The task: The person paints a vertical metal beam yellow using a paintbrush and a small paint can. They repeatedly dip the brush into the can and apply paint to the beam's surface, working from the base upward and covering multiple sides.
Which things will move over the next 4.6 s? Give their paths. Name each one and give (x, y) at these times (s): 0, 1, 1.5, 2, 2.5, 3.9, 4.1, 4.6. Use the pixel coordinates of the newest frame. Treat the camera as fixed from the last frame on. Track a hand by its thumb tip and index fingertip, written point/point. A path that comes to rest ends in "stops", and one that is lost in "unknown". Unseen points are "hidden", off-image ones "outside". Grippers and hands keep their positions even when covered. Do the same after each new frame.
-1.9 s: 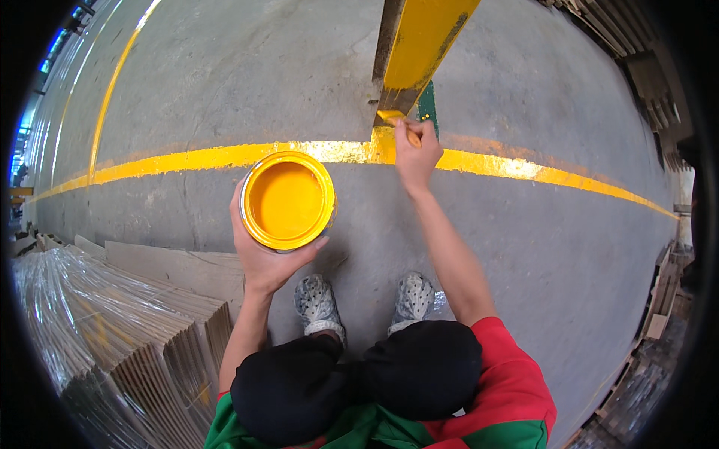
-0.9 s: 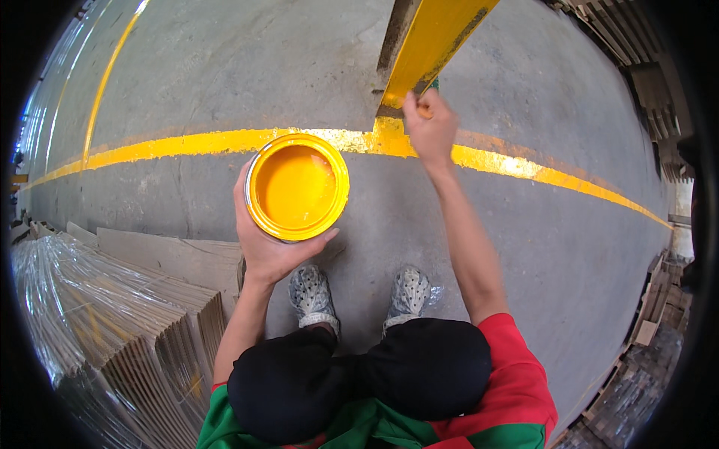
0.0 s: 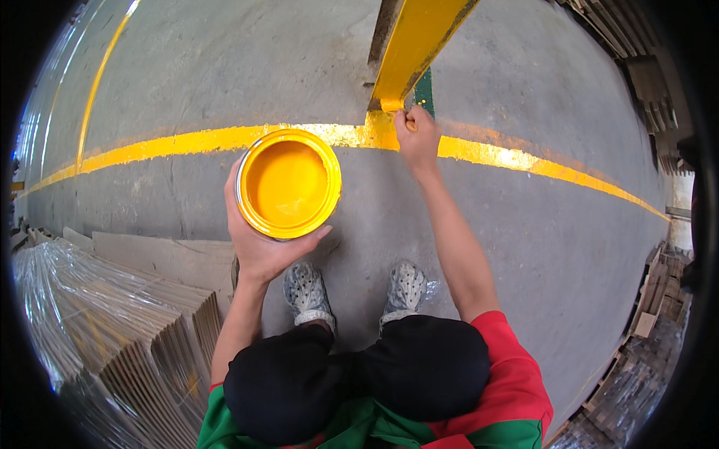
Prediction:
paintbrush with orange handle: (401, 114) (419, 108) (571, 77) (495, 53) (450, 92) (389, 125) (386, 116) (388, 115)
right hand: (399, 109)/(408, 118) (421, 100)/(427, 110) (555, 56)/(560, 74) (491, 51)/(498, 64) (444, 91)/(452, 102) (394, 136)/(388, 123) (390, 128)/(383, 117) (395, 134)/(388, 124)

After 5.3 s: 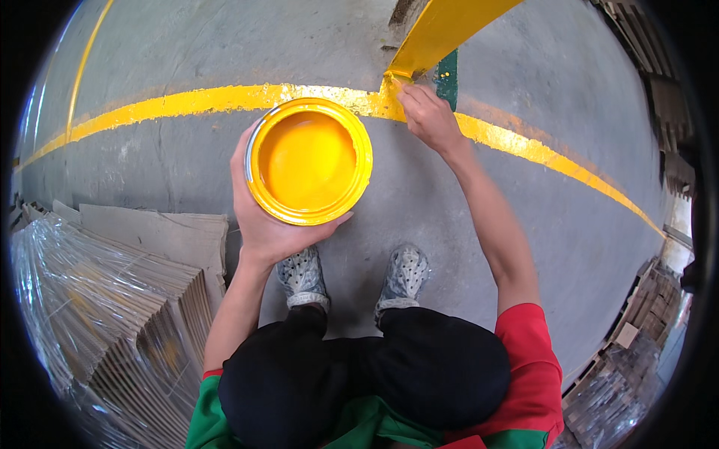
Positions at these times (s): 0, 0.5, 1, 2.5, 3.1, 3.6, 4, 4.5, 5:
paintbrush with orange handle: (402, 88) (407, 93) (406, 90) (416, 68) (403, 76) (422, 91) (434, 88) (416, 90) (417, 99)
right hand: (409, 113)/(403, 103) (409, 115)/(402, 105) (407, 115)/(400, 103) (417, 100)/(413, 87) (404, 103)/(399, 93) (425, 116)/(418, 108) (437, 115)/(432, 107) (421, 113)/(416, 107) (418, 118)/(416, 108)

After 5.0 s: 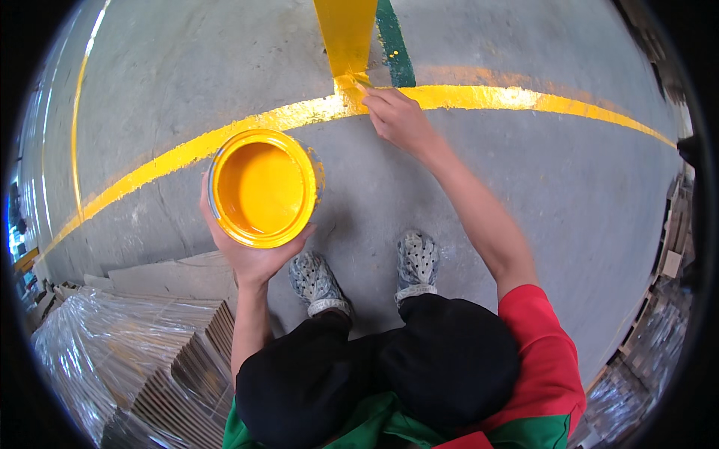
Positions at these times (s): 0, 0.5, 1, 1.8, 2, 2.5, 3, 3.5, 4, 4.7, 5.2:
open can of yellow paint: (264, 189) (337, 156) (350, 136) (340, 135) (330, 152) (302, 198) (303, 197) (298, 198) (299, 196) hidden hidden
paintbrush with orange handle: (365, 89) (385, 147) (398, 112) (426, 155) (402, 72) (364, 76) (362, 82) (382, 57) (392, 53) (374, 82) (380, 70)
left hand: (310, 226)/(215, 167) (364, 185)/(298, 125) (376, 168)/(312, 104) (368, 166)/(302, 108) (356, 180)/(293, 130) (336, 225)/(261, 179) stops
right hand: (373, 106)/(367, 97) (404, 132)/(408, 120) (418, 90)/(422, 85) (471, 184)/(436, 173) (434, 90)/(416, 75) (382, 96)/(371, 89) (379, 103)/(368, 95) (399, 90)/(385, 83) (406, 92)/(392, 81) (393, 99)/(381, 93) (399, 87)/(383, 80)

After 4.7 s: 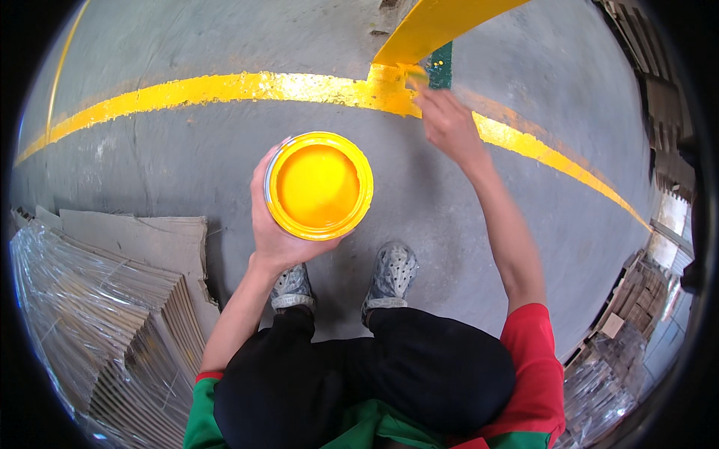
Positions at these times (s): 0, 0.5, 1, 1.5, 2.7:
paintbrush with orange handle: (419, 86) (433, 78) (403, 76) (472, 76) (401, 63)
right hand: (430, 110)/(422, 100) (444, 102)/(433, 90) (412, 90)/(405, 82) (487, 116)/(483, 101) (417, 84)/(407, 74)

